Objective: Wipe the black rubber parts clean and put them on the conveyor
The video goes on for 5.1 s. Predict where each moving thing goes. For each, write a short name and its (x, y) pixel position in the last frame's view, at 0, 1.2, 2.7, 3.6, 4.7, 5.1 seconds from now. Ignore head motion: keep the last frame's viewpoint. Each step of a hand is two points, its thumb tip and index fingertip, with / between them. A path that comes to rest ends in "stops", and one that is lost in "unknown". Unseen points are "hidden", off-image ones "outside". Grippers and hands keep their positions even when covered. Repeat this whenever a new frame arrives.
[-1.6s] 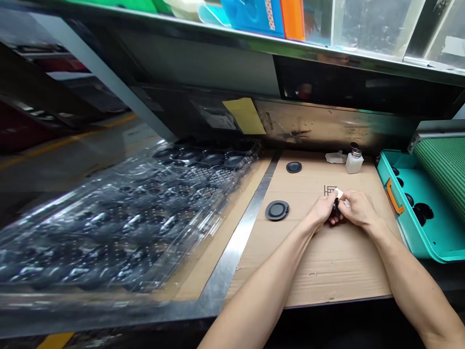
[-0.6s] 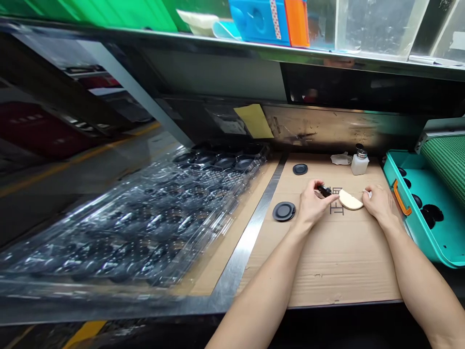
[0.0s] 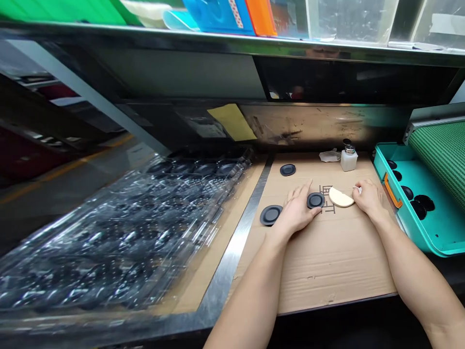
round black rubber part: (315, 201) (305, 171) hidden hidden hidden hidden
round black rubber part: (418, 209) (418, 209) (407, 195) (323, 191) (319, 192) (309, 193)
cream half-round sponge: (340, 198) (340, 198) hidden (315, 195) (325, 185) (309, 199)
small white cloth: (357, 189) (360, 191) hidden (361, 199) stops
left hand: (320, 209)/(315, 184) (305, 173)/(302, 169) (403, 197)/(396, 181) (314, 185)/(323, 179) (317, 185)/(322, 191) (305, 182)/(318, 187)
right hand: (357, 189)/(355, 188) (357, 189)/(356, 189) (352, 184)/(355, 184) (317, 203)/(316, 192) (326, 196)/(324, 188) (312, 211)/(305, 202)

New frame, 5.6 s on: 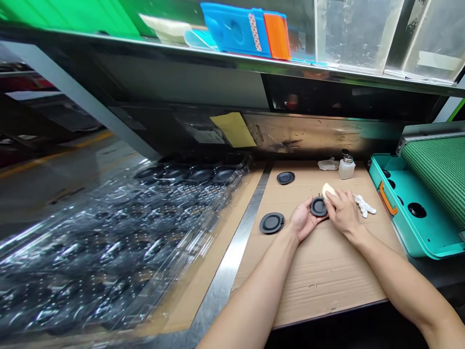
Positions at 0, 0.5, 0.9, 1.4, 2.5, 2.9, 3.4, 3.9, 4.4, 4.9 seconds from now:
round black rubber part: (318, 207) (314, 204) (317, 206) (320, 207) (316, 202) (307, 205) (323, 214) (325, 222) (327, 226) (328, 229)
cream half-round sponge: (328, 191) (317, 209) (325, 198) (328, 201) (340, 198) (348, 201) stops
small white cloth: (365, 206) (365, 206) (365, 206) (365, 206) (365, 206) (357, 201) (320, 207) (329, 214) (333, 213) (334, 213)
left hand: (312, 197)/(321, 198) (309, 196)/(321, 195) (311, 197)/(322, 196) (314, 196)/(326, 196) (309, 191)/(317, 189) (299, 196)/(317, 196) (322, 197)/(331, 210) (328, 196)/(332, 224) (333, 199)/(335, 225) (333, 199)/(334, 228)
right hand: (325, 206)/(322, 197) (317, 219)/(313, 211) (323, 213)/(319, 206) (324, 207)/(323, 199) (341, 195)/(340, 193) (358, 199)/(360, 202) (329, 207)/(325, 205) (332, 214)/(336, 221) stops

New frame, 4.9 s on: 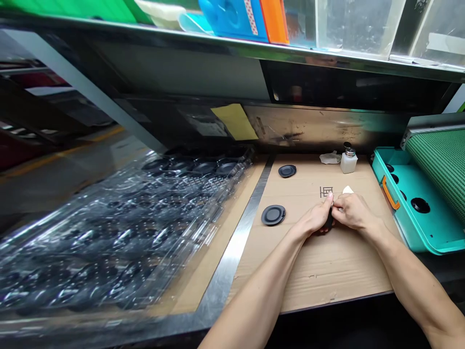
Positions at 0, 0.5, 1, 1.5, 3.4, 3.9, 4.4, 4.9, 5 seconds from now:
round black rubber part: (328, 220) (329, 216) (313, 201) (322, 196) hidden hidden hidden hidden hidden
round black rubber part: (420, 206) (420, 206) (420, 206) (420, 206) (420, 206) (389, 202) (355, 197) (320, 193) (323, 193)
cream half-round sponge: (347, 190) (347, 190) (347, 190) (347, 190) (347, 190) (347, 190) (347, 190) (345, 181) (338, 183)
small white cloth: (333, 204) (333, 202) (360, 202) (366, 205) hidden hidden hidden (370, 205) (370, 205)
left hand: (334, 191)/(335, 220) (334, 189)/(336, 219) (301, 186)/(326, 195) (337, 202)/(315, 172) (330, 204)/(326, 189) unknown
right hand: (335, 207)/(338, 215) (336, 207)/(339, 215) (358, 183)/(358, 187) (363, 188)/(363, 189) (357, 191)/(356, 192) unknown

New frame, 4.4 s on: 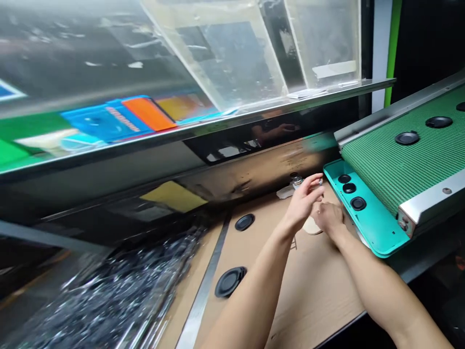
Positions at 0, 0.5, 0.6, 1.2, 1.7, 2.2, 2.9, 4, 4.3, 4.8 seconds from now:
round black rubber part: (308, 224) (270, 235) (274, 233) (265, 230) (280, 236) (271, 237) (276, 235) (276, 237) (280, 235) (282, 237)
cream half-round sponge: (312, 226) (295, 210) (285, 216) (275, 227) (282, 224) (271, 233) (278, 217) (288, 236) (287, 228) (290, 218)
left hand: (324, 190)/(324, 178) (264, 230)/(272, 220) (266, 229)/(275, 219) (264, 231)/(261, 227) (274, 228)/(275, 223) (270, 226)/(274, 221) (268, 227)/(273, 219) (270, 227)/(279, 222) (273, 228)/(281, 223) (273, 229)/(282, 224)

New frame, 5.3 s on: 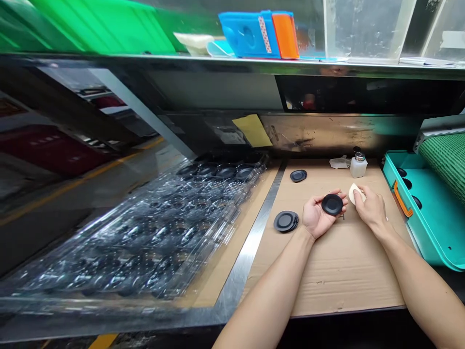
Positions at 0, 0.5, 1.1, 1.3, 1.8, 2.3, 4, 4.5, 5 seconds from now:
round black rubber part: (332, 205) (331, 202) (322, 197) (322, 197) (337, 210) (337, 203) hidden hidden hidden
cream half-round sponge: (355, 194) (337, 198) (346, 205) (350, 206) stops
small white cloth: (375, 212) (375, 212) (371, 200) (370, 198) (337, 200) (361, 195) (379, 209) stops
stack of black rubber discs: (286, 221) (286, 221) (286, 221) (286, 221) (286, 221) (286, 221) (295, 229) (313, 292) outside
left hand: (325, 196)/(338, 191) (329, 193)/(337, 188) (309, 186)/(329, 189) (309, 190)/(331, 190) (329, 190)/(346, 205) (352, 208)/(335, 184) (309, 235)/(306, 223) unknown
right hand: (356, 192)/(356, 188) (340, 198)/(341, 190) (353, 193)/(354, 198) (367, 196)/(370, 197) (342, 201)/(340, 200) (359, 193)/(359, 194) outside outside unknown

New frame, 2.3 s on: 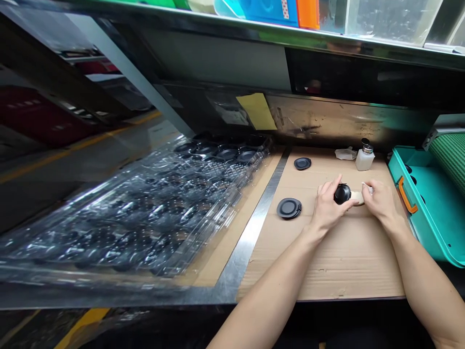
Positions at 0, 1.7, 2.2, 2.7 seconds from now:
small white cloth: (368, 188) (384, 204) stops
stack of black rubber discs: (289, 208) (301, 217) (313, 281) (325, 338)
left hand: (358, 200)/(342, 175) (313, 224)/(309, 212) unknown
right hand: (364, 187)/(363, 187) outside outside unknown

